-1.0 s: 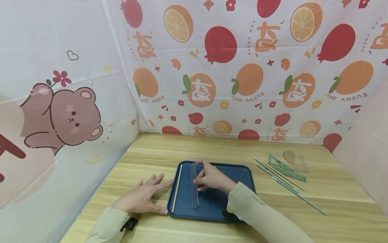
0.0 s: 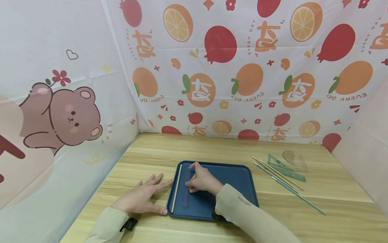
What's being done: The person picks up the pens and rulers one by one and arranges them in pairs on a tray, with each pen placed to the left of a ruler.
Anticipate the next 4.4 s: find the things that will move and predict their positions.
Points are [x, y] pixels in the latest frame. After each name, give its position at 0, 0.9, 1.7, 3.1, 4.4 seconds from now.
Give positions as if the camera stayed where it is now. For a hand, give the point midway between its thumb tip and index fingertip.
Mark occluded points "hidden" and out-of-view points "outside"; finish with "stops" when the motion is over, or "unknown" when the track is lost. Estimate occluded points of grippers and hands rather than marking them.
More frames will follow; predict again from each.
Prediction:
right hand: [176, 177] [173, 180] [176, 181] [206, 176] [239, 178]

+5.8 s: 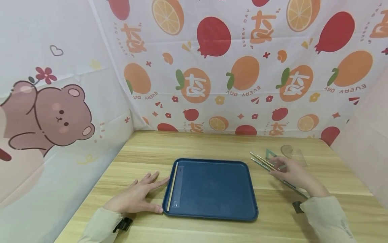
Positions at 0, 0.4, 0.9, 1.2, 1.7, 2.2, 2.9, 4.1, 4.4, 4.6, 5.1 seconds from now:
right hand: [261, 168] [263, 171] [263, 174] [265, 174] [267, 176] [270, 180] [272, 183] [274, 184] [274, 184] [274, 183] [270, 178]

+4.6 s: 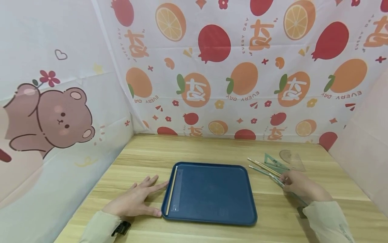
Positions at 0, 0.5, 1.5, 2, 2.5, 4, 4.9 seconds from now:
thick teal brush pen: [293, 194] [291, 192] [285, 188] [282, 185] [280, 184] [266, 178] [252, 177]
right hand: [273, 187] [270, 181] [264, 178] [262, 174] [261, 172] [253, 166] [239, 161]

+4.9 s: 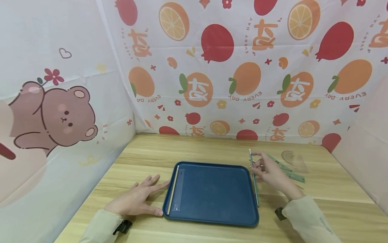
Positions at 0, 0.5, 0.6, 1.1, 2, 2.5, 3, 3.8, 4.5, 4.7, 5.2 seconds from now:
thick teal brush pen: [254, 178] [252, 177] [250, 177] [245, 178] [230, 180] [223, 182] [217, 183] [206, 184] [196, 186] [193, 187] [188, 189]
right hand: [241, 161] [238, 159] [237, 159] [231, 158] [216, 162] [209, 164] [204, 164] [193, 166] [184, 169] [181, 170] [176, 171]

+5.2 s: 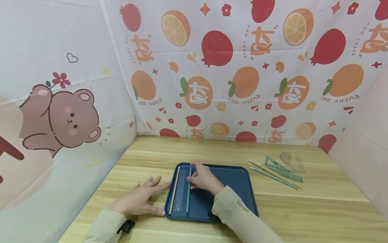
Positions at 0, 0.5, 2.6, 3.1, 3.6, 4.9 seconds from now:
right hand: [178, 171] [175, 175] [178, 179] [186, 177] [194, 173] [212, 167]

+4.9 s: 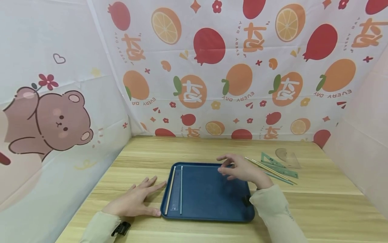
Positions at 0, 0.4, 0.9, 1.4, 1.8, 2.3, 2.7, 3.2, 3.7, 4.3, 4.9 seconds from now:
right hand: [207, 166] [215, 161] [224, 156] [234, 154] [240, 152] [247, 152] [254, 152] [257, 153] [267, 152] [276, 151] [279, 153]

